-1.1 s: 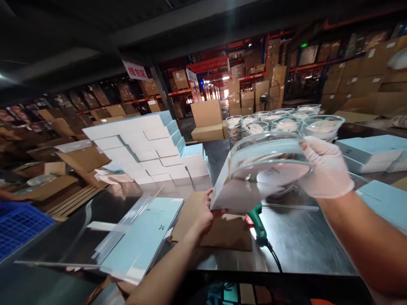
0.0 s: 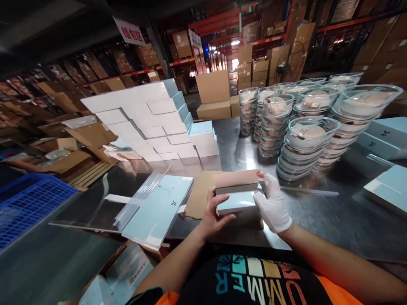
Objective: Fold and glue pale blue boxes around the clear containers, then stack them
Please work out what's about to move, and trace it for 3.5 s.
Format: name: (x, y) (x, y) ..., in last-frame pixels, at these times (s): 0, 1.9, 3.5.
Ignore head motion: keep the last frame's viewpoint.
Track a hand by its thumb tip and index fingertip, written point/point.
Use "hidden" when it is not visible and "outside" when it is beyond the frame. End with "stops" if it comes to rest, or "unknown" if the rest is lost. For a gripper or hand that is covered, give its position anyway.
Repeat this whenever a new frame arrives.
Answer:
pale blue box: (237, 197) (228, 201) (251, 176)
left hand: (234, 216)/(227, 195) (217, 192)/(213, 184) (227, 194)/(222, 182)

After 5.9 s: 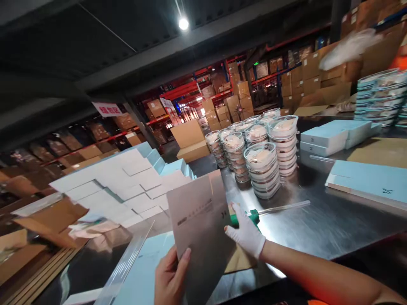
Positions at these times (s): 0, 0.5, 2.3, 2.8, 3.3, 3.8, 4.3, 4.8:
green hot glue gun: (249, 218) (249, 218) hidden (234, 197) (231, 228) stops
pale blue box: (202, 233) (203, 242) (201, 241) (204, 241) (217, 243) (218, 248) (209, 240) (196, 193)
clear lidded container: (259, 156) (259, 156) (259, 156) (259, 156) (259, 156) (259, 156) (259, 156) (250, 142)
left hand: (191, 248)/(194, 242) (202, 243)/(177, 223) (192, 234)/(187, 222) (188, 232)/(185, 221) (195, 234)/(198, 220) (197, 243)/(198, 232) (199, 234)/(199, 210) (191, 228)/(173, 215)
right hand: (221, 228)/(224, 206) (223, 249)/(212, 216) unknown

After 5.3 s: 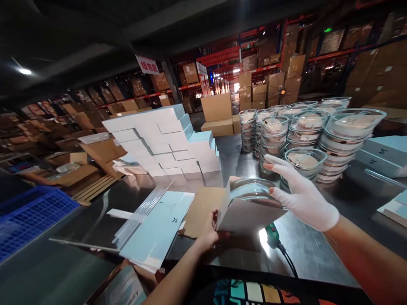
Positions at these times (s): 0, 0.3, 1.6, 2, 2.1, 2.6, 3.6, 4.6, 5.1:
green hot glue gun: (272, 234) (272, 234) hidden hidden hidden (260, 211) (256, 208) stops
pale blue box: (248, 210) (236, 214) (223, 216) (230, 217) (226, 214) (223, 218) (227, 220) (200, 127) (197, 132)
clear lidded container: (251, 190) (233, 210) hidden hidden hidden hidden hidden hidden hidden
right hand: (271, 186)/(263, 170) (256, 217)/(259, 188) unknown

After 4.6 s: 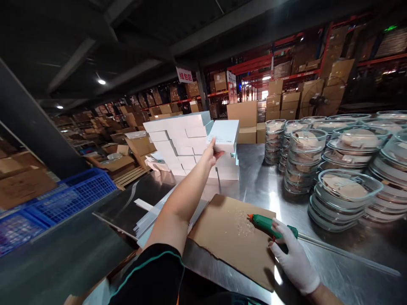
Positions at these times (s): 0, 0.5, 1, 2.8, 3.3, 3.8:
pale blue box: (194, 213) (194, 213) (174, 238) (219, 262) (240, 271) (243, 225)
left hand: (213, 137)/(216, 142) (185, 214)/(177, 205) (177, 203)/(169, 202) (231, 261)/(233, 259) (243, 279)/(246, 263) (243, 244)/(223, 206)
right hand: (271, 240)/(270, 224) (271, 242)/(266, 231) (271, 242)/(266, 230) unknown

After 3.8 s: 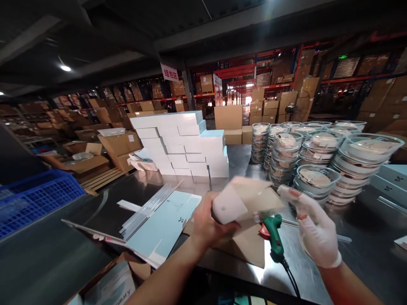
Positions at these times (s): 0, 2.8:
pale blue box: (245, 206) (246, 233)
left hand: (241, 227)/(222, 196) (229, 210)/(228, 199)

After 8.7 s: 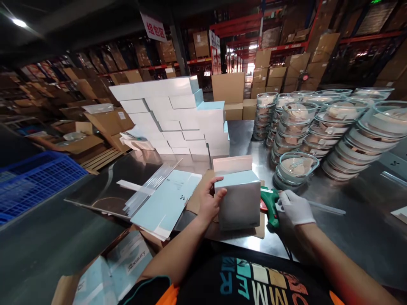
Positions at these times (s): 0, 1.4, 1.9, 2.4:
pale blue box: (238, 197) (258, 180) (213, 93) (210, 97)
left hand: (226, 188)/(222, 180) (233, 190)/(227, 176) (202, 93)/(202, 103) unknown

